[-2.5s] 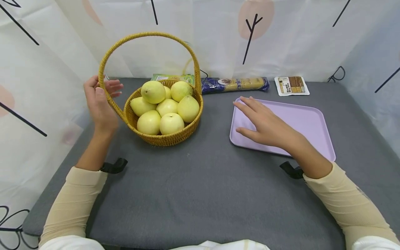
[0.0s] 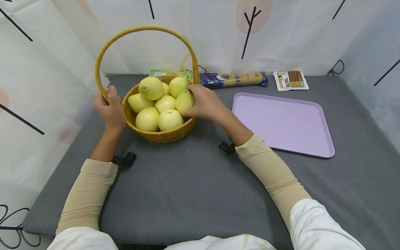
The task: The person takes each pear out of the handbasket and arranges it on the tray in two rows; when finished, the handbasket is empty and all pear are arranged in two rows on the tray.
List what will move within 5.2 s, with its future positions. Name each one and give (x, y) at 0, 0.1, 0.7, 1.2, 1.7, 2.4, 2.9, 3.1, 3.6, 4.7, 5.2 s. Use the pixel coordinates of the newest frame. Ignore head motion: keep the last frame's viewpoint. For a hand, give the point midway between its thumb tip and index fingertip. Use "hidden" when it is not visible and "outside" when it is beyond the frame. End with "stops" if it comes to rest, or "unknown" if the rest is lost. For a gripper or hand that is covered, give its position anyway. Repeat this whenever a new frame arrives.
yellow pear: (186, 103) (186, 102) (190, 96) (197, 94) (221, 92) (246, 93) stops
right hand: (183, 101) (183, 100) (185, 93) (193, 92) (217, 88) (240, 90) (240, 92) (240, 92) (239, 85) (180, 92) (174, 87)

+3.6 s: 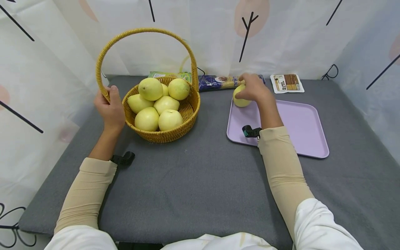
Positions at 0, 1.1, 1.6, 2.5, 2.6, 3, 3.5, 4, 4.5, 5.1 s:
yellow pear: (179, 89) (179, 89) (176, 89) (176, 89) (176, 89) (179, 91) (184, 101) (199, 102) (217, 96) (241, 80)
right hand: (237, 87) (179, 93) (174, 88) (172, 89) (172, 90) (175, 93) (181, 103) (196, 103) (216, 93) (240, 76)

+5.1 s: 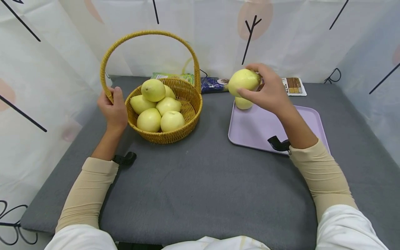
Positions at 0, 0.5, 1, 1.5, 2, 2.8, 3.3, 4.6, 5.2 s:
yellow pear: (244, 83) (264, 79) (268, 87) (265, 101) stops
right hand: (242, 79) (262, 73) (266, 81) (262, 93) (263, 95) (234, 96) (187, 110) (163, 120) (165, 116)

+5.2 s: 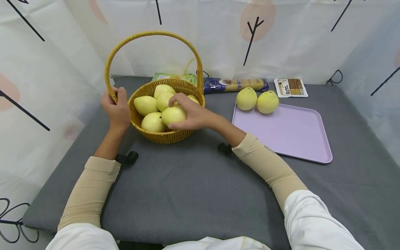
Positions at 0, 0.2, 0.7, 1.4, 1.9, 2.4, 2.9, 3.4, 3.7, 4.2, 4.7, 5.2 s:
yellow pear: (174, 117) (175, 115) (181, 110) (192, 105) (199, 109) (216, 111) (227, 101) (254, 84) (266, 81) (282, 84) (293, 85) (293, 93)
right hand: (167, 116) (165, 114) (173, 110) (187, 104) (197, 108) (215, 110) (224, 99) (251, 80) (263, 76) (281, 76) (293, 76) (290, 84)

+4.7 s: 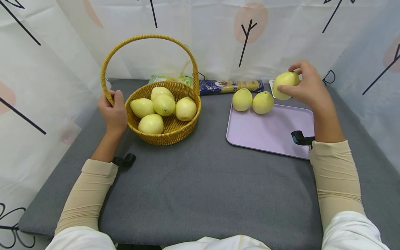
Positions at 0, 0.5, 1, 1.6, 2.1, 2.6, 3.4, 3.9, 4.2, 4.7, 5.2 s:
yellow pear: (286, 85) (287, 93) (285, 98) (284, 100) (283, 101) (282, 106) stops
right hand: (286, 76) (284, 85) (282, 90) (282, 92) (281, 95) (276, 102) (272, 95) (259, 90) (246, 95) (207, 102) (171, 104)

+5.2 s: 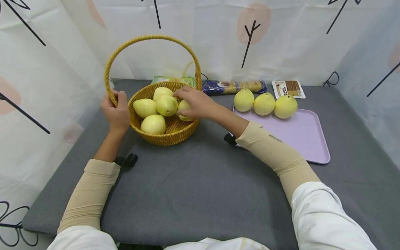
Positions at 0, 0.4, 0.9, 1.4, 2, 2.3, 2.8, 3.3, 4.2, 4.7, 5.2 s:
yellow pear: (166, 106) (166, 106) (166, 105) (166, 105) (167, 100) (170, 97) (177, 101) (186, 109) (226, 104) (254, 97) (274, 86)
right hand: (174, 104) (164, 106) (164, 106) (164, 105) (164, 100) (167, 94) (173, 98) (184, 106) (226, 101) (253, 93) (275, 82)

